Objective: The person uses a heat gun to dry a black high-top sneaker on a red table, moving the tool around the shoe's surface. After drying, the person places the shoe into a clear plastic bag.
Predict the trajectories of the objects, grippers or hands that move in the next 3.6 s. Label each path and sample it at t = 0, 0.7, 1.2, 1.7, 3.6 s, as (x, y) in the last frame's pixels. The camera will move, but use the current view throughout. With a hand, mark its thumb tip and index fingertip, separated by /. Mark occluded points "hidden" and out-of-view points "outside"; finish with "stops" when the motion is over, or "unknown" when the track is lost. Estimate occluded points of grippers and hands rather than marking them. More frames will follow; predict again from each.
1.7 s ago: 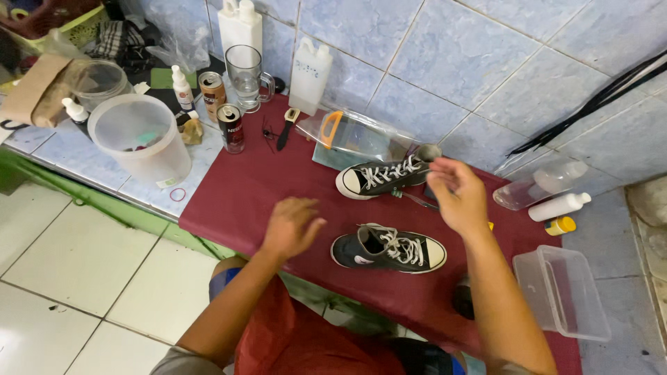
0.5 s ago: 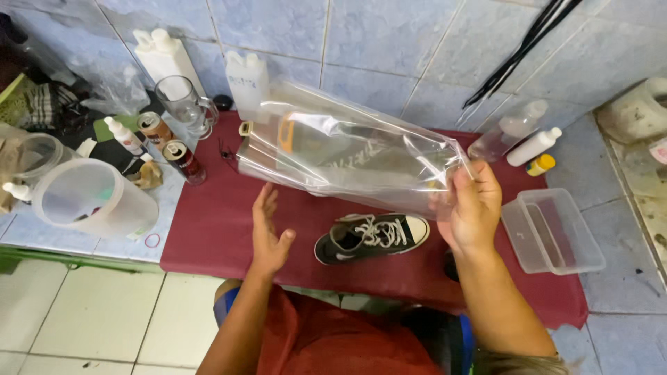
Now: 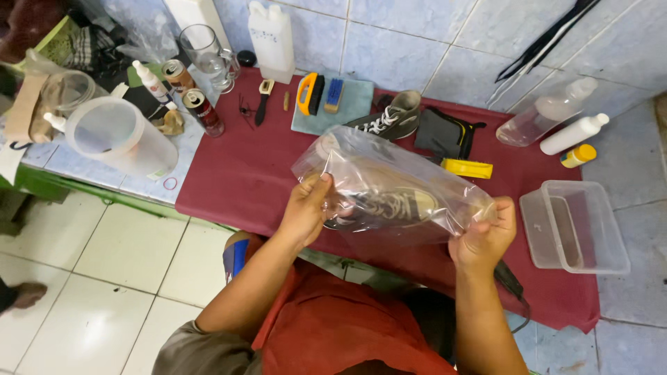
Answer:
clear plastic bag: (388, 187) (344, 170) (337, 217) (313, 207) (285, 203)
left hand: (326, 179)/(330, 191) (251, 149)/(270, 153) (265, 204)/(273, 201) (238, 193)/(249, 193) (287, 201)/(272, 182)
right hand: (489, 226)/(488, 216) (492, 209)/(491, 209) (397, 289)/(411, 273) (397, 244)/(422, 231) unknown

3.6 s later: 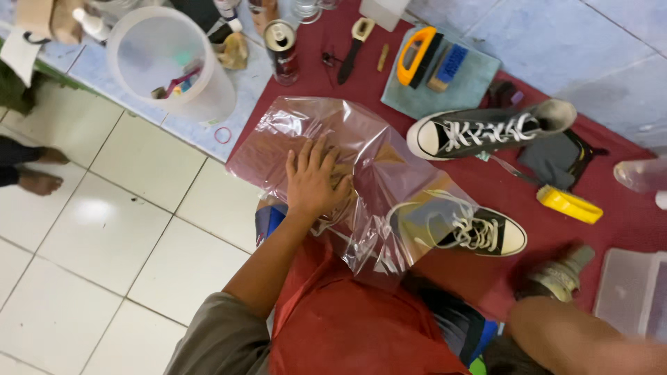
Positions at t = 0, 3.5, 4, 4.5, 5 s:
clear plastic bag: (344, 182) (379, 184) (345, 166) (335, 172) (313, 173)
left hand: (350, 184)/(337, 156) (399, 205)/(386, 179) (379, 191)/(371, 169) (384, 201)/(371, 174) (378, 202)/(369, 175)

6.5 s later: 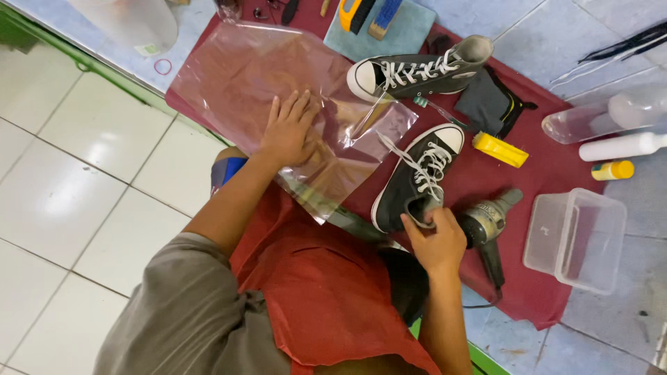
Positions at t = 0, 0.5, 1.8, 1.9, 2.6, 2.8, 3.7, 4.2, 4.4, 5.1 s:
clear plastic bag: (287, 109) (276, 114) (292, 122) (298, 118) (284, 126) (287, 124) (276, 125) (290, 148) (300, 161) (336, 156)
left hand: (320, 150)/(321, 114) (332, 195)/(331, 184) (315, 163)/(314, 163) (306, 145)/(304, 146) (319, 189)/(312, 189) (320, 199)/(319, 196) (336, 209)/(330, 206) (371, 247)/(360, 240) (376, 251)/(363, 243) (370, 283)/(350, 270)
right hand: (405, 222)/(429, 230) (334, 244)/(338, 239) (352, 196)/(356, 204) (352, 199)/(356, 206) (337, 222)/(337, 215) (329, 208)/(322, 205) (340, 201)/(333, 163) (305, 190)/(306, 175) (306, 193)/(312, 185) (278, 91)/(332, 54)

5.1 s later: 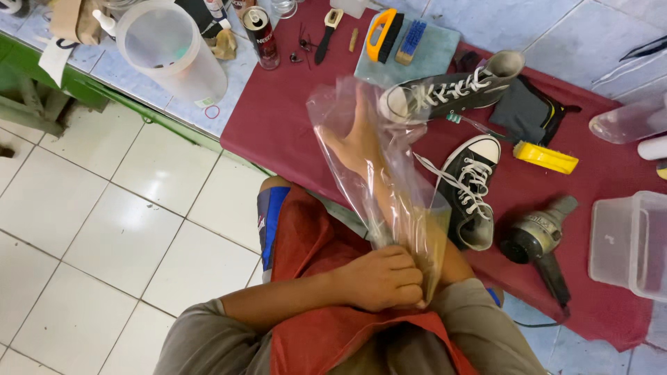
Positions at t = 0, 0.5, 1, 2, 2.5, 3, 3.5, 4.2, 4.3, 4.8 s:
clear plastic bag: (380, 187) (359, 183) (370, 154) (352, 151) (359, 148) (370, 148) (380, 151) (340, 142) (329, 141) (317, 134)
black high-top sneaker: (467, 193) (467, 193) (467, 193) (467, 193) (467, 193) (467, 193) (467, 193) (449, 200) (441, 202) (445, 188)
left hand: (427, 309)/(406, 296) (302, 174)/(298, 115) (318, 144)/(341, 164) (375, 239)/(371, 224) (368, 207)/(368, 204) (388, 198)/(372, 205) (416, 213)/(405, 179) (346, 191)/(341, 159) (335, 181)/(329, 154) (335, 174)/(320, 153)
right hand: (322, 133)/(367, 95) (293, 175)/(354, 83) (365, 129)/(396, 94) (302, 160)/(318, 120) (323, 171)/(339, 134) (379, 249)/(376, 239) (425, 278)/(427, 276) (438, 257)/(459, 233) (442, 262)/(463, 227) (540, 159)/(540, 132)

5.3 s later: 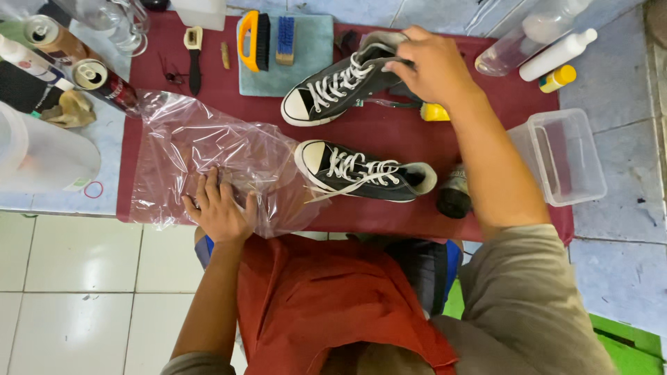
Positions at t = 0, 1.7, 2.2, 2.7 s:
clear plastic bag: (219, 167) (223, 189) stops
black high-top sneaker: (342, 83) (390, 131) stops
small white spray bottle: (29, 60) (29, 60) (13, 33) outside
left hand: (253, 197)/(229, 191) (183, 158)/(169, 139) outside outside
right hand: (389, 72)/(413, 75) (409, 181)/(416, 178) unknown

